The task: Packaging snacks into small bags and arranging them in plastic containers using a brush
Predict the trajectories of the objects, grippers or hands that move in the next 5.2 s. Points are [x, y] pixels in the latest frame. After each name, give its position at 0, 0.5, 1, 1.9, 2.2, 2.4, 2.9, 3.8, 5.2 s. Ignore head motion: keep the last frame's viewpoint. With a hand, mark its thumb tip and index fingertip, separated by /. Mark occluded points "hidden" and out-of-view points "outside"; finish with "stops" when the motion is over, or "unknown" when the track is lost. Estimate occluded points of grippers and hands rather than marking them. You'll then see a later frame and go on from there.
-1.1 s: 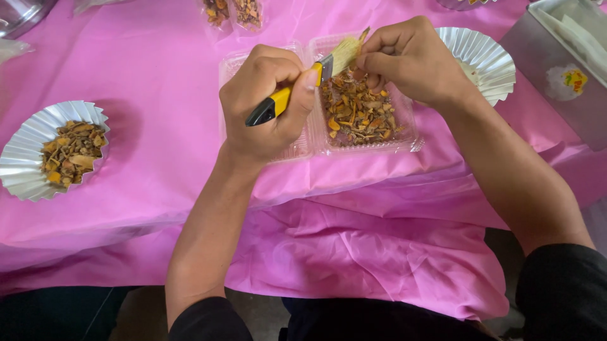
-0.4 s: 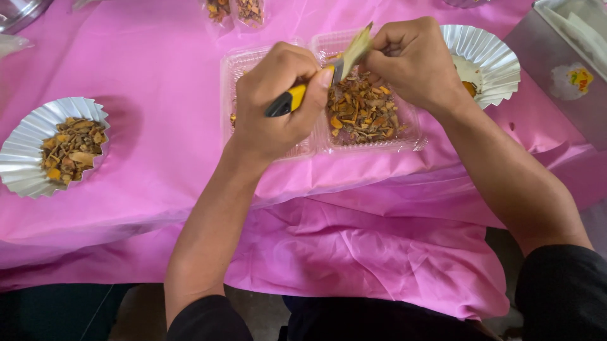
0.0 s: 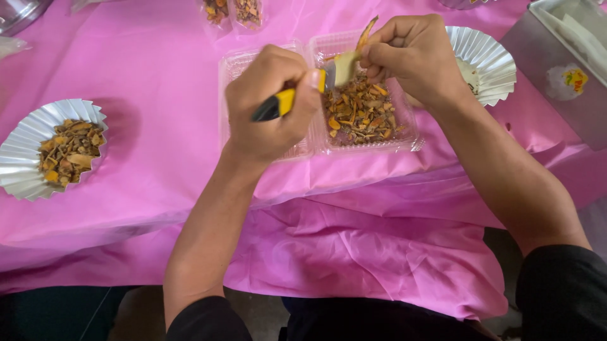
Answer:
yellow and black paintbrush: [308, 88] [308, 87] [315, 84] [286, 90] [283, 89] [297, 89] [291, 79] [290, 87] [294, 81]
long thin dried root slice: [366, 33] [361, 36] [366, 31] [365, 50] [367, 49] [375, 40] [451, 75] stops
left hand: [309, 75]/[304, 87] [310, 72]/[303, 91] [317, 77]/[310, 93] [291, 65]/[284, 85] [288, 64]/[282, 81] [302, 69]/[293, 87] [294, 60]/[286, 82] [292, 71]/[285, 85] [293, 61]/[287, 74]
right hand: [362, 51]/[363, 54] [360, 47]/[360, 54] [365, 49]/[363, 56] [360, 66]/[355, 71] [365, 60]/[362, 68] [372, 53]/[373, 63] [429, 45]/[450, 62] [367, 79]/[367, 78] [375, 55]/[367, 56]

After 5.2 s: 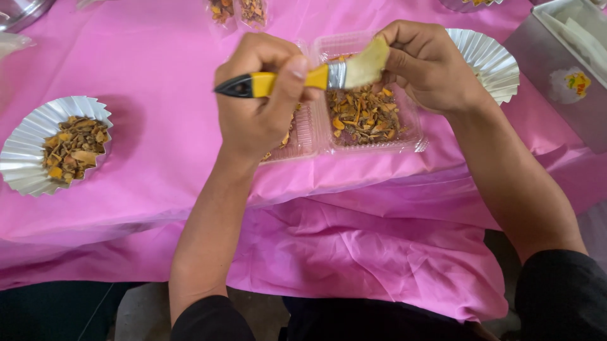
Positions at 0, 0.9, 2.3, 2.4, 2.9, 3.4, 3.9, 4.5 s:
yellow and black paintbrush: [300, 80] [302, 76] [307, 91] [306, 78] [302, 88] [299, 88] [306, 81] [299, 77]
small dried root piece: [382, 43] [462, 62] hidden hidden hidden hidden hidden hidden
knobbly brown dried root piece: hidden hidden [371, 51] [374, 48] [367, 52] [372, 58] [391, 49] hidden
left hand: [300, 59]/[293, 72] [307, 59]/[295, 74] [310, 76]/[304, 94] [308, 75]/[301, 79] [302, 71]/[296, 90] [305, 66]/[293, 83] [308, 71]/[306, 80] [305, 62]/[294, 79]
right hand: [378, 55]/[371, 56] [465, 60]/[470, 56] [371, 55]/[375, 52] [372, 53]/[377, 50] [367, 56]/[370, 55] [376, 63]/[372, 57] [387, 59]/[379, 56] [420, 67]/[419, 73]

